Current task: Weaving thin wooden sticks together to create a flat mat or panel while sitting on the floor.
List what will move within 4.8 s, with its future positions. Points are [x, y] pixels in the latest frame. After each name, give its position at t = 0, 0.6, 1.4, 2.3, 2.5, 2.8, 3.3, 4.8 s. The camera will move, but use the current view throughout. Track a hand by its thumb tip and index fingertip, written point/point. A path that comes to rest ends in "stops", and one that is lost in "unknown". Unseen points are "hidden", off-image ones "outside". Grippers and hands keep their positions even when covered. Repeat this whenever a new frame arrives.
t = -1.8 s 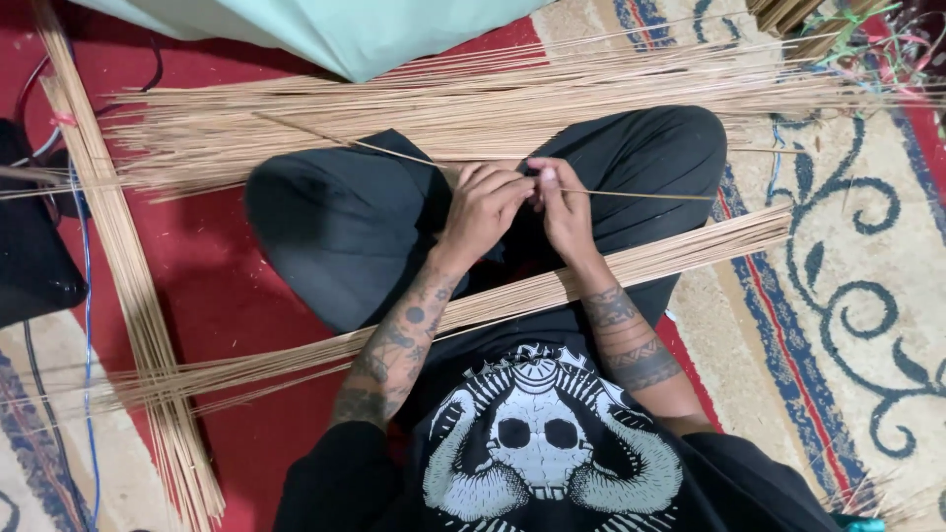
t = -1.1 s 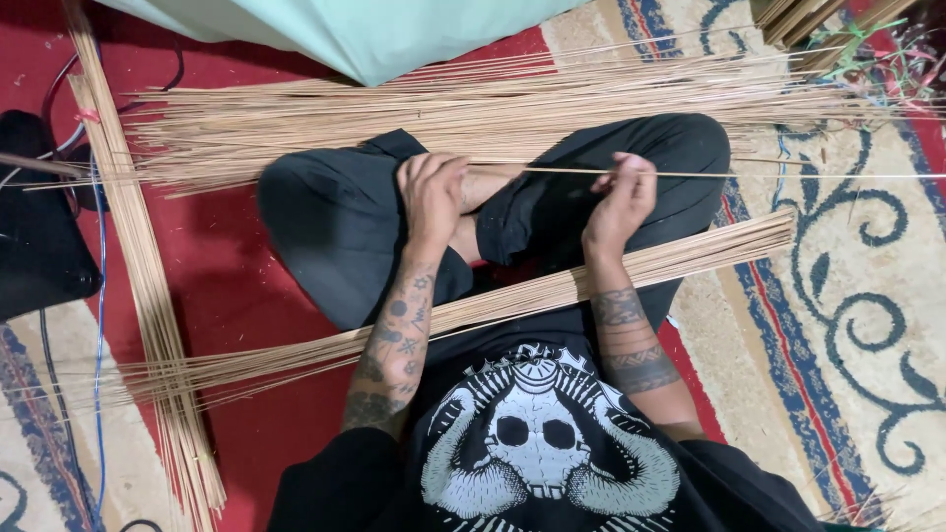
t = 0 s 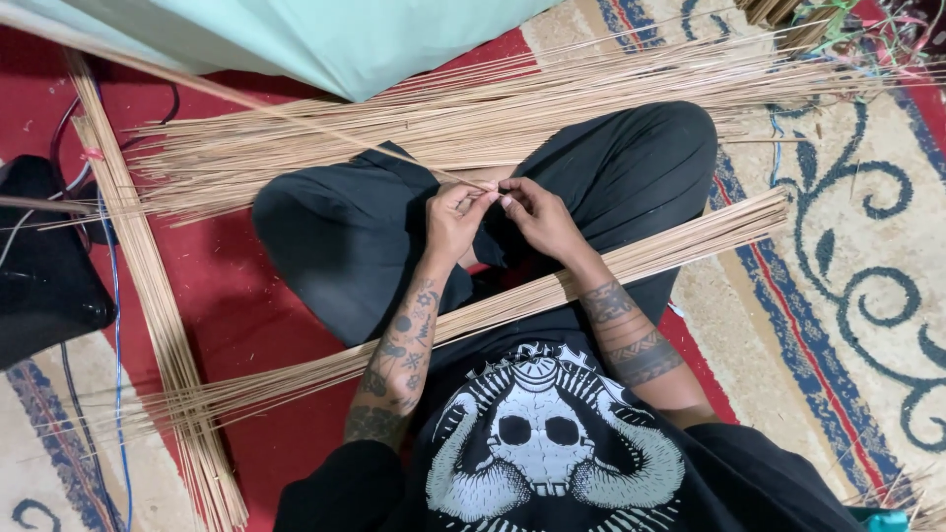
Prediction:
thin wooden stick: [288, 118] [292, 294] [342, 250] [382, 226] [395, 229] [396, 227] [407, 223] [542, 175]
left hand: [499, 195]/[494, 191] [512, 192]/[516, 182] [497, 191]/[505, 180] [491, 189]/[497, 179] [490, 191]/[497, 180] [489, 190]/[495, 180] [488, 191]/[494, 180] [435, 189]/[444, 178]
right hand: [508, 204]/[502, 190] [539, 171]/[536, 156] [549, 167]/[544, 167] [538, 171]/[534, 164] [552, 164]/[546, 162] [562, 161]/[558, 159] [554, 166]/[549, 168] [659, 152]/[664, 138]

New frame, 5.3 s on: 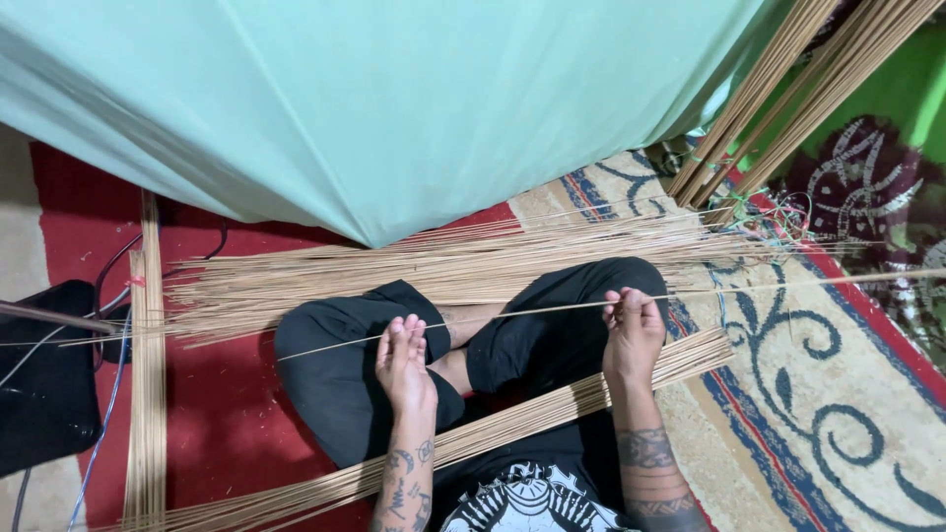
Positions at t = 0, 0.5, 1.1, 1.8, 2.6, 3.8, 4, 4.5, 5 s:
thin wooden stick: [599, 304] [613, 309] [532, 331] [506, 353] hidden hidden hidden hidden hidden
left hand: [399, 326]/[402, 318] [349, 345]/[355, 332] [418, 343]/[426, 333] [359, 353]/[295, 386] [567, 396]/[558, 361] [468, 300]/[463, 295] [464, 296]/[457, 270] [455, 289]/[455, 289] [466, 294]/[468, 289]
right hand: [634, 295]/[625, 290] [677, 300]/[674, 289] [590, 317]/[577, 312] [666, 303]/[707, 291] [749, 319]/[754, 304] [486, 352]/[484, 338] [489, 348]/[489, 334] [486, 349]/[487, 337] [497, 322]/[502, 305]

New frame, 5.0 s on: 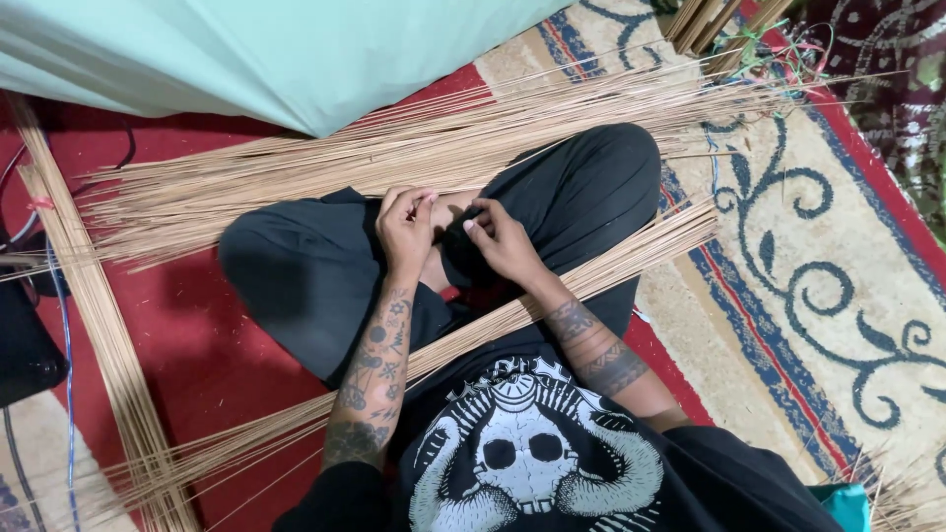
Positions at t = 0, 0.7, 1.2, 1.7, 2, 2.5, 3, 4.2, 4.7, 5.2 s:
thin wooden stick: [540, 151] [645, 211] [646, 213] [643, 217] [659, 198] [658, 219] [698, 210] [604, 203] [585, 206] [584, 203]
left hand: [431, 198]/[432, 192] [456, 212]/[456, 196] [444, 211]/[450, 198] [449, 208]/[453, 196] [444, 208]/[444, 189] [410, 198]/[404, 182] [413, 195]/[413, 184] [394, 192]/[396, 185] [394, 191]/[406, 185] [403, 190]/[415, 188]
right hand: [469, 227]/[474, 207] [513, 193]/[493, 197] [500, 198]/[485, 201] [506, 199]/[489, 204] [519, 192]/[505, 195] [528, 188]/[515, 189] [496, 196]/[486, 194] [498, 200]/[493, 195] [503, 199]/[492, 195] [508, 196]/[498, 192]

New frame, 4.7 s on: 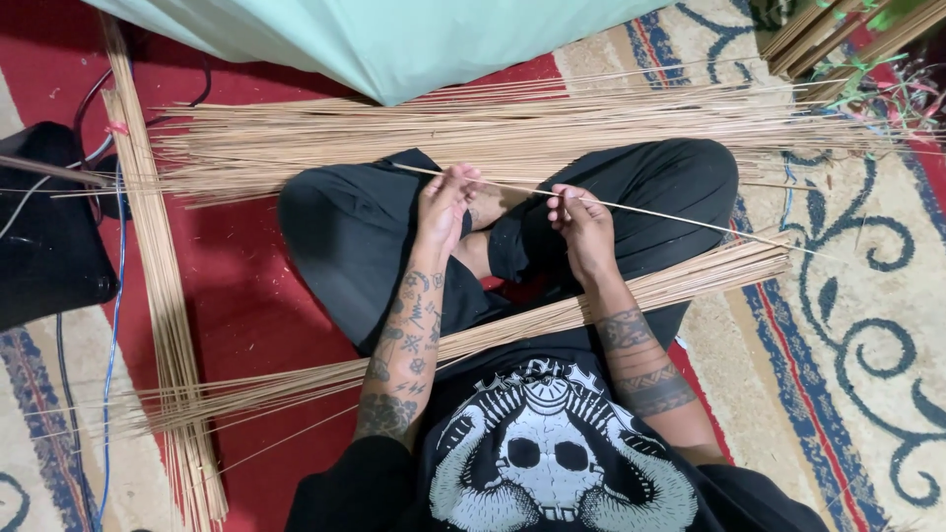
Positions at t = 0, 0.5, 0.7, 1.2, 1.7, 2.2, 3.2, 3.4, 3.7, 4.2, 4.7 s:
thin wooden stick: [650, 213] [650, 210] [678, 242] [663, 225] [670, 232] [671, 218] [648, 226] [663, 218] [669, 234] [613, 199] [508, 193]
left hand: [453, 165]/[465, 160] [462, 166]/[474, 165] [480, 179]/[479, 166] [483, 182]/[483, 168] [482, 181]/[484, 169] [481, 180]/[483, 169] [479, 178]/[481, 176] [478, 177]/[481, 172] [470, 175]/[476, 169] [422, 152]/[420, 143] [418, 189]/[425, 178]
right hand: [565, 192]/[554, 186] [570, 190]/[560, 183] [590, 187]/[579, 180] [569, 194]/[557, 191] [576, 191]/[563, 186] [583, 192]/[566, 189] [579, 190]/[560, 188] [579, 191]/[561, 190] [555, 197]/[536, 194] [594, 189]/[582, 183] [588, 182]/[576, 179]

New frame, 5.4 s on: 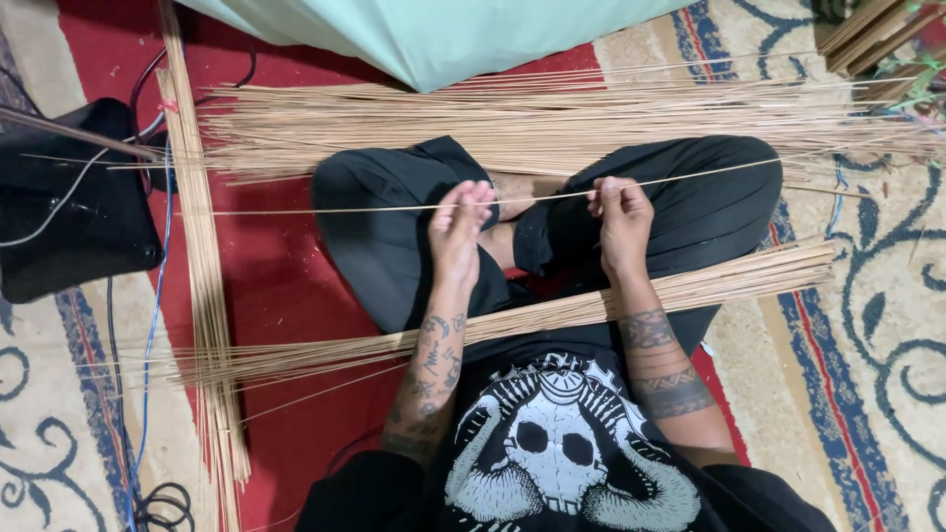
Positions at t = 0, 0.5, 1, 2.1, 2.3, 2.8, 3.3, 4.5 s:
thin wooden stick: [495, 202] [317, 185] [653, 192] [478, 231] [516, 256] [514, 278] hidden hidden
slim bundle of wooden sticks: [495, 325] [495, 325] [495, 325] [495, 325] [495, 325] [495, 325] [491, 317] [461, 265]
left hand: [465, 197]/[469, 184] [375, 155]/[379, 145] [563, 178]/[558, 175] [504, 233]/[499, 218] [558, 247]/[567, 239] [566, 276]/[571, 273] [571, 312]/[563, 291] [556, 277]/[565, 266]
right hand: [608, 179]/[597, 184] [569, 192]/[558, 198] [570, 196]/[569, 180] [609, 174]/[598, 179] [650, 174]/[674, 166] [695, 190]/[743, 173] [589, 194]/[586, 184] [564, 192]/[563, 180]

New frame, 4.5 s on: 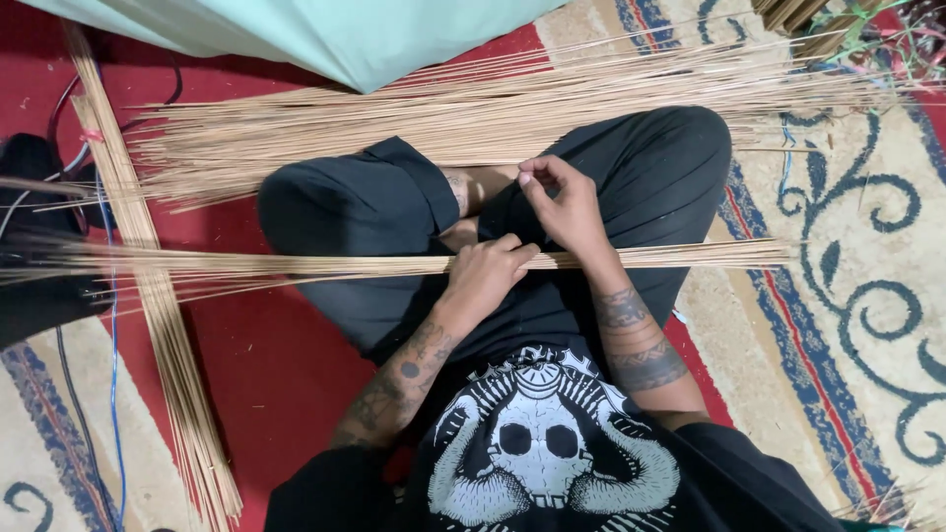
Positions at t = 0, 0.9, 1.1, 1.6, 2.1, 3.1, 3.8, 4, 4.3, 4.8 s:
thin wooden stick: hidden hidden hidden hidden [507, 117] [530, 145] [565, 158] [581, 159] [580, 160] [585, 153]
left hand: [525, 267]/[533, 255] [456, 156]/[458, 142] [451, 153]/[457, 151] [450, 142]/[453, 143] [412, 117]/[410, 114] [488, 163]/[480, 147] [485, 157]/[469, 157] [497, 162]/[482, 163] [492, 163]/[478, 165] [478, 154]/[484, 146]
right hand: [523, 181]/[521, 169] [511, 198]/[510, 188] [511, 200]/[510, 189] [510, 203]/[508, 191] [507, 202]/[506, 191] [506, 205]/[505, 193] [533, 165]/[530, 153] [555, 153]/[536, 158] [546, 154]/[531, 176] [624, 145]/[602, 148]

